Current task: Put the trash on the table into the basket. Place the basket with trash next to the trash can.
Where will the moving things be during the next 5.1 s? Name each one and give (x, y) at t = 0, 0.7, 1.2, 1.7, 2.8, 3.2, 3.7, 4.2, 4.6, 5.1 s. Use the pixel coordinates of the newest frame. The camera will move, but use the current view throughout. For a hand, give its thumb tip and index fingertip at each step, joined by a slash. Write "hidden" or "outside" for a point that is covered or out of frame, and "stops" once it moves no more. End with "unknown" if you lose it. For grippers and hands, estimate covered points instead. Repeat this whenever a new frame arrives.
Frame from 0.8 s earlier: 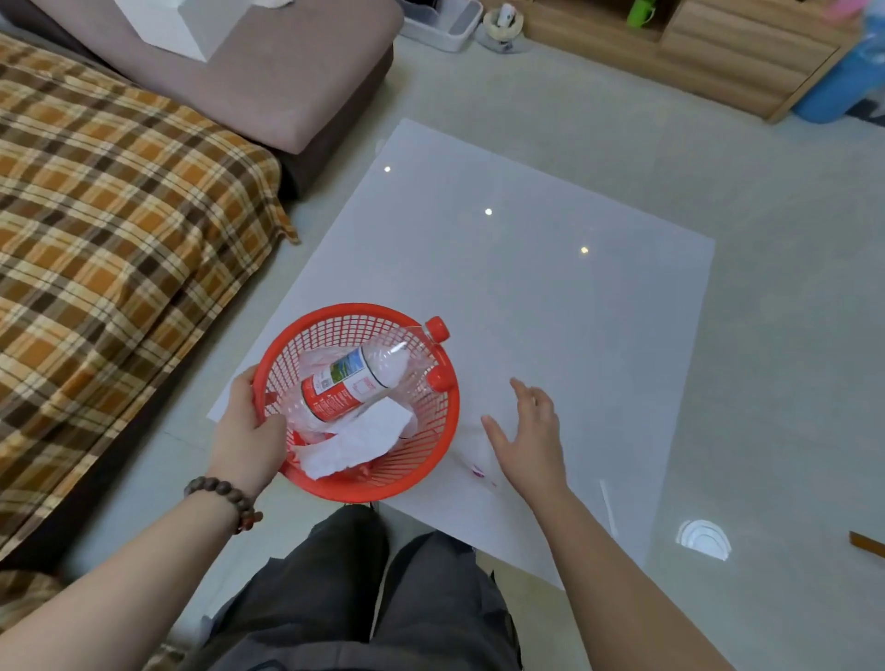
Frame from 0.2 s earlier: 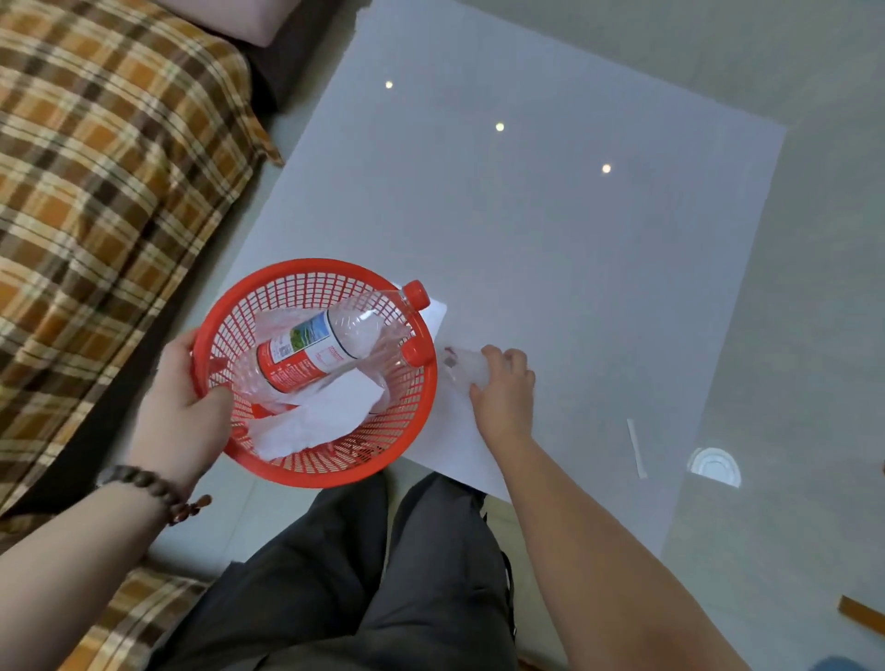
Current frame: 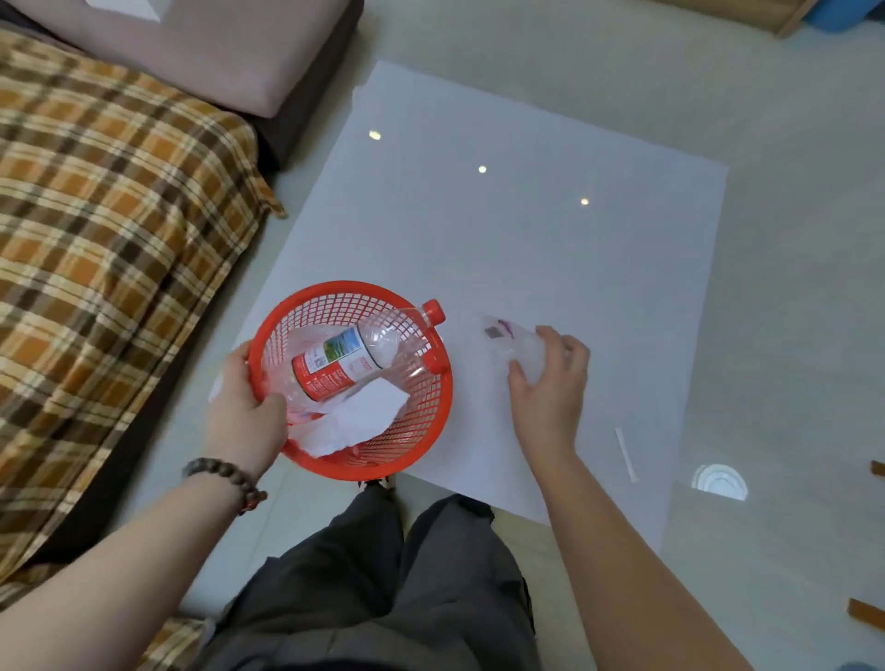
red plastic basket with bottles and paper: (350, 380) (478, 352) (489, 345) (511, 385) (556, 440) (598, 462) outside outside outside outside
clear plastic bag: (513, 346) (435, 388) (493, 382) (515, 419) (534, 489) (589, 509) outside outside outside outside
left hand: (278, 389)/(263, 343) (393, 332)/(387, 294) (425, 326)/(420, 290) (456, 361)/(458, 326) (469, 398)/(484, 349) (513, 408)/(528, 371) (687, 566)/(724, 552) outside outside outside
right hand: (517, 364)/(537, 329) (421, 388)/(440, 316) (643, 447)/(682, 425) (620, 458)/(616, 452) (553, 409)/(615, 341) (668, 531)/(732, 514) outside outside outside outside

